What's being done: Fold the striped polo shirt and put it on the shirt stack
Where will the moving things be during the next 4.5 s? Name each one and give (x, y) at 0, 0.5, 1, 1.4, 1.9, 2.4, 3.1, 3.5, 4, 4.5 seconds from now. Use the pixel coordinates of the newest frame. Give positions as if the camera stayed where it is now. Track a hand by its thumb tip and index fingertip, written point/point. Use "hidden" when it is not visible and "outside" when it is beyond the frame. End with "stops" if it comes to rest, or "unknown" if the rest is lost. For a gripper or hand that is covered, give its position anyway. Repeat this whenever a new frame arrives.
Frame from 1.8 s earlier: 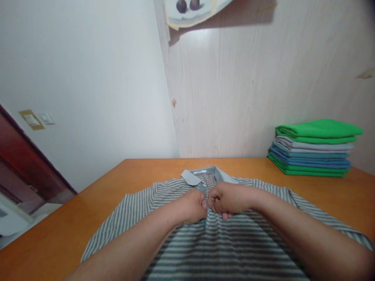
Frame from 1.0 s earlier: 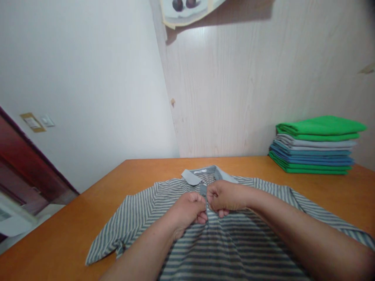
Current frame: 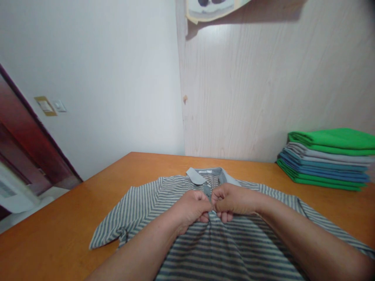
left hand: (212, 209)/(210, 208) (210, 211)/(209, 202) (209, 210)/(206, 198) (207, 209)/(205, 196) (207, 210)/(205, 196) (206, 212)/(205, 195) (214, 212)/(207, 195) (202, 211)/(205, 200) (201, 200)/(202, 200) (208, 201)/(208, 196)
right hand: (220, 212)/(215, 211) (218, 213)/(214, 211) (218, 212)/(213, 208) (219, 211)/(213, 208) (219, 213)/(215, 210) (219, 214)/(214, 209) (216, 210)/(214, 208) (217, 199)/(218, 202) (222, 194)/(219, 194) (219, 187)/(216, 189)

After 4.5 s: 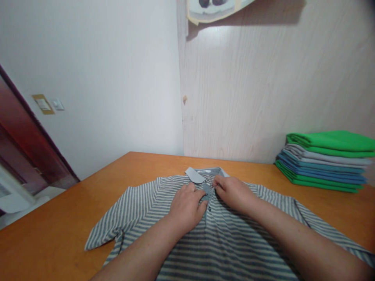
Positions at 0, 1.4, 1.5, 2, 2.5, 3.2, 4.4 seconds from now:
left hand: (206, 202)/(207, 197) (200, 198)/(204, 198) (201, 198)/(204, 198) (202, 197)/(205, 199) (202, 193)/(207, 193) (206, 193)/(205, 188) (204, 194)/(202, 185)
right hand: (218, 188)/(215, 190) (216, 197)/(212, 198) (215, 195)/(211, 197) (214, 194)/(211, 197) (214, 194)/(212, 193) (214, 195)/(211, 197) (212, 197)/(211, 194)

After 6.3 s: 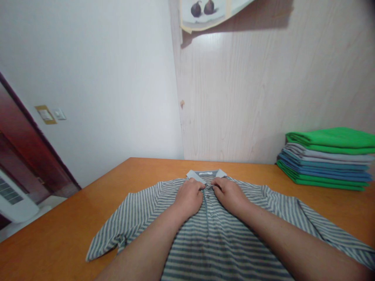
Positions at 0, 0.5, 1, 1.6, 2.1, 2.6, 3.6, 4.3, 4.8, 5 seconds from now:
gray striped polo shirt: (210, 252) (210, 248) (210, 245) stops
left hand: (199, 193)/(207, 189) (202, 186)/(207, 189) (205, 184)/(206, 185) (210, 185)/(210, 184) (208, 185)/(208, 183) (209, 183)/(208, 184) (207, 184)/(208, 180) (210, 184)/(207, 183) (209, 188)/(208, 183) (209, 188)/(206, 181)

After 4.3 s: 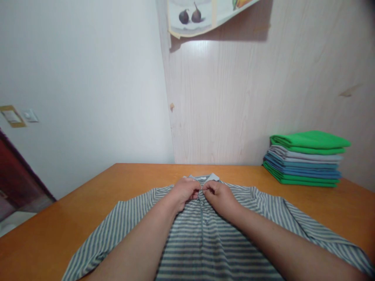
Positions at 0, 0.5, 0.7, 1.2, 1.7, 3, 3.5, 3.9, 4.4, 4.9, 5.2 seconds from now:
left hand: (201, 189)/(198, 188) (200, 193)/(199, 188) (200, 193)/(198, 186) (199, 192)/(196, 184) (203, 190)/(198, 185) (202, 195)/(204, 184) (189, 174)/(191, 169) (188, 182)/(187, 174) (184, 179)/(182, 179) (193, 183)/(196, 185) (198, 191)/(201, 186)
right hand: (206, 192)/(203, 193) (206, 193)/(204, 197) (205, 194)/(203, 197) (205, 193)/(204, 194) (204, 192)/(204, 193) (206, 190)/(208, 194) (217, 173)/(215, 178) (220, 178)/(220, 182) (221, 178)/(220, 179) (214, 180)/(212, 180) (212, 185)/(210, 184)

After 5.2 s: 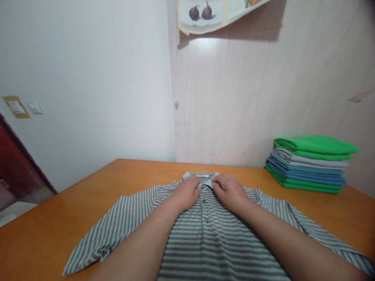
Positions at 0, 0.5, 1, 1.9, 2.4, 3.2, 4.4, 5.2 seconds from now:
left hand: (199, 190)/(203, 185) (198, 192)/(197, 194) (196, 192)/(196, 197) (192, 206)/(193, 206) (196, 186)/(200, 188) (198, 188)/(201, 187) (209, 196)/(213, 192) (188, 170)/(190, 170)
right hand: (214, 185)/(212, 184) (211, 200)/(209, 197) (211, 201)/(209, 198) (214, 201)/(210, 198) (206, 223)/(211, 224) (212, 262)/(207, 258) (204, 219)/(208, 220) (227, 184)/(230, 178)

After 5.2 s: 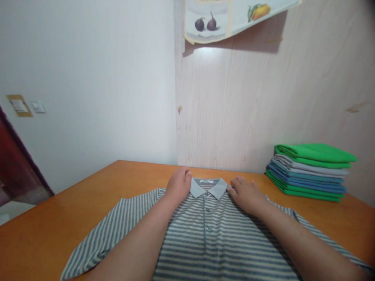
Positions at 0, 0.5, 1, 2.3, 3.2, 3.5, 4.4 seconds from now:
gray striped polo shirt: (206, 261) (203, 261) (201, 267) (204, 262) (207, 260) (207, 254) (205, 252)
left hand: (190, 173)/(192, 174) (176, 180)/(171, 183) (165, 188)/(167, 190) (177, 188)/(171, 179) (181, 203)/(173, 190) stops
right hand: (228, 189)/(231, 183) (213, 198)/(218, 185) unknown

